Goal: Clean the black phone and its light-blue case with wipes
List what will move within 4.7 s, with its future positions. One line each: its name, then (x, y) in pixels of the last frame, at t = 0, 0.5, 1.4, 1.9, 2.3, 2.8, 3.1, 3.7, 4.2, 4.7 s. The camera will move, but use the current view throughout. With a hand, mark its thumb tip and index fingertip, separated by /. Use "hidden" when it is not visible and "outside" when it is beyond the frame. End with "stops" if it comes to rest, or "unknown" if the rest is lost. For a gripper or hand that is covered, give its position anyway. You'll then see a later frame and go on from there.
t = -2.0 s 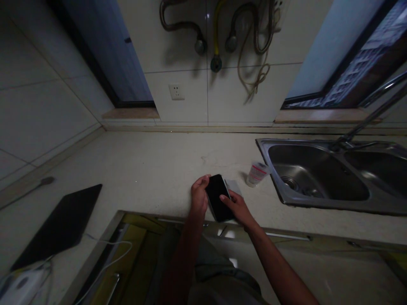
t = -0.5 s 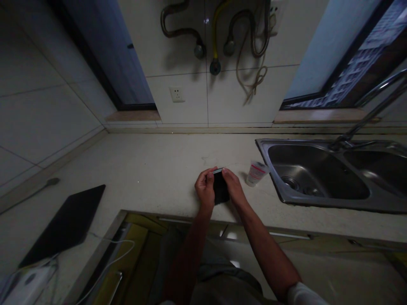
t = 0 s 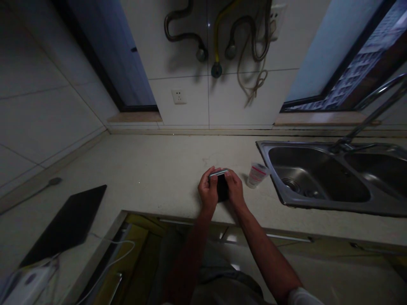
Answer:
black phone: (221, 186) (220, 186) (200, 183) (194, 184) (193, 184) (191, 187) (191, 187) (191, 187) (191, 187) (193, 184)
light-blue phone case: (221, 185) (220, 184) (201, 184) (194, 184) (194, 185) (191, 187) (191, 187) (191, 187) (191, 187) (194, 185)
left hand: (215, 176)/(214, 169) (215, 174)/(212, 169) (204, 190)/(192, 176) (198, 188)/(186, 178) (196, 187)/(189, 180) (216, 211)/(216, 215) (214, 207)/(214, 213) (213, 207)/(213, 212) (210, 206)/(210, 210) (199, 189)/(187, 179)
right hand: (226, 173)/(220, 173) (224, 171)/(220, 173) (228, 181)/(227, 175) (245, 191)/(243, 189) (244, 192)/(242, 190) (217, 207)/(212, 206) (220, 202)/(216, 201) stops

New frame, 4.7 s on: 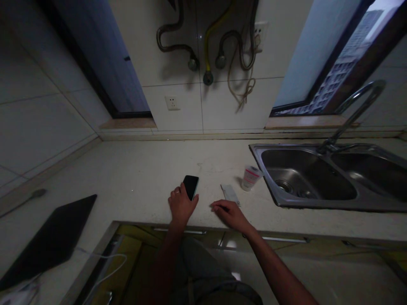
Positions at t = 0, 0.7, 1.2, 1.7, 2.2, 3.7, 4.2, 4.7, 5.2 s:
white wipe: (230, 194) (230, 194) (230, 194) (230, 194) (230, 194) (230, 194) (229, 194) (221, 202) (220, 203)
left hand: (195, 194)/(183, 184) (194, 195)/(183, 184) (196, 194)/(184, 183) (180, 200)/(175, 193) (190, 197)/(177, 188) (187, 193)/(182, 187) (196, 202)/(199, 198) (222, 209)/(223, 197) (198, 196)/(187, 184)
right hand: (214, 208)/(210, 207) (215, 209)/(211, 209) (215, 208)/(211, 208) (215, 209)/(211, 208) (215, 208)/(211, 208) (216, 209)/(211, 208) (236, 203)/(233, 196) (228, 205)/(224, 205) (230, 207)/(227, 208)

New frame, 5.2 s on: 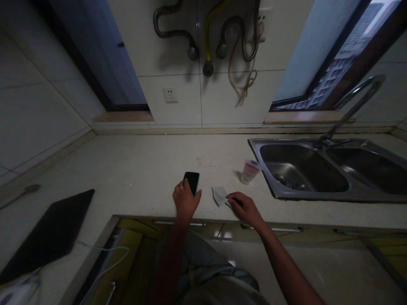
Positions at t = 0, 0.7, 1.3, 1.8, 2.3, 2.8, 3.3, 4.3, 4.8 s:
black phone: (190, 185) (199, 189) (202, 199) (193, 198) (202, 196) (203, 195) (204, 197) (197, 193) (203, 208)
light-blue phone case: (191, 186) (200, 190) (202, 199) (194, 198) (203, 197) (205, 196) (207, 197) (201, 190) (201, 191)
left hand: (198, 190)/(187, 178) (207, 185)/(195, 179) (204, 188)/(196, 185) (192, 184)/(191, 183) (212, 195)/(189, 181) (215, 199)/(195, 179) (216, 212)/(200, 179) (207, 199)/(206, 185) (205, 203)/(205, 190)
right hand: (230, 200)/(227, 200) (209, 208)/(205, 199) (215, 221)/(209, 213) (215, 218)/(207, 210) (212, 217)/(207, 212) (218, 223)/(209, 213) (218, 222)/(209, 214) (210, 208)/(203, 195) (216, 206)/(206, 195)

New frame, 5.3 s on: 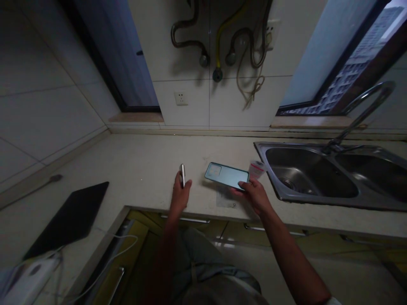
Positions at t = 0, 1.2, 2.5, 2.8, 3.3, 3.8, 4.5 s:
black phone: (182, 177) (186, 185) (184, 190) stops
light-blue phone case: (226, 176) (211, 185) stops
white wipe: (226, 198) (226, 198) (226, 198) (226, 198) (233, 189) (244, 184) (246, 199)
clear bottle with pink label: (256, 172) (256, 172) (256, 172) (256, 172) (257, 173) (254, 184) (251, 194)
left hand: (189, 181)/(181, 173) (196, 188)/(185, 179) (213, 192)/(204, 181) (212, 195)/(204, 184) (225, 198)/(225, 189) (238, 186)/(232, 178) (225, 186)/(231, 184)
right hand: (239, 183)/(239, 179) (217, 203)/(218, 189) (241, 202)/(235, 202) (254, 196)/(250, 195) (253, 177)/(258, 168) (253, 189)/(252, 183) (255, 196)/(252, 188)

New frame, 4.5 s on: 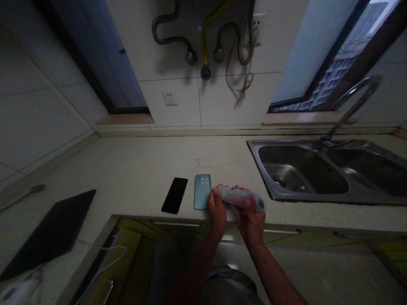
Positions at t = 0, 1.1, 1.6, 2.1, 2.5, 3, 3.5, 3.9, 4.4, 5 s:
white wipe: (230, 209) hidden (226, 207) (228, 202) (230, 198) (219, 193) (211, 188) (216, 194) (217, 197) (218, 202)
clear bottle with pink label: (242, 198) (245, 194) (245, 197) (244, 195) (256, 188) (254, 187) (275, 178) (240, 182) (234, 188) (245, 186)
left hand: (215, 189)/(223, 186) (223, 184)/(228, 186) (235, 200)/(232, 196) (234, 197)/(230, 193) (230, 194)/(231, 188) (225, 202)/(227, 203) (206, 182)/(209, 180) (212, 183)/(217, 182) (213, 183)/(220, 181) (216, 190)/(220, 186)
right hand: (246, 199)/(244, 191) (255, 191)/(249, 187) (249, 194)/(243, 188) (245, 194)/(241, 188) (274, 179)/(267, 176) (269, 180)/(260, 179) (284, 180)/(283, 173) (240, 185)/(243, 174) (232, 191)/(234, 180) (253, 180)/(250, 175)

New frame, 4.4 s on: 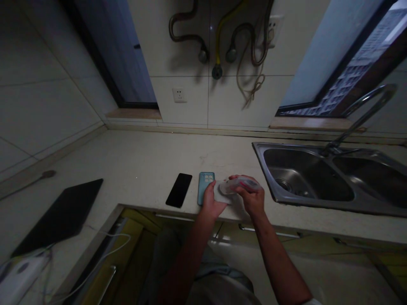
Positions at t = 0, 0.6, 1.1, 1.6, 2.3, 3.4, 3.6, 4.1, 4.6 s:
light-blue phone case: (205, 187) (205, 187) (205, 187) (205, 187) (205, 187) (210, 192) (202, 190) (212, 191) (213, 194)
white wipe: (221, 194) (222, 199) (223, 197) (216, 194) (216, 194) (251, 189) (241, 197) (262, 178) (233, 193)
clear bottle with pink label: (240, 186) (251, 184) (248, 187) (257, 168) stops
left hand: (217, 181)/(224, 180) (220, 187)/(224, 184) (222, 187)/(223, 184) (211, 188)/(214, 185) (210, 185)/(213, 182) (205, 184)/(205, 183) (201, 187)/(205, 183) (203, 183)/(213, 179) (209, 184)/(216, 182)
right hand: (237, 189)/(240, 179) (259, 180)/(256, 175) (240, 188)/(246, 179) (253, 167)/(256, 161) (247, 186)/(254, 176) (251, 181)/(252, 182) (244, 187)/(243, 187) (263, 174)/(266, 172) (237, 191)/(241, 197)

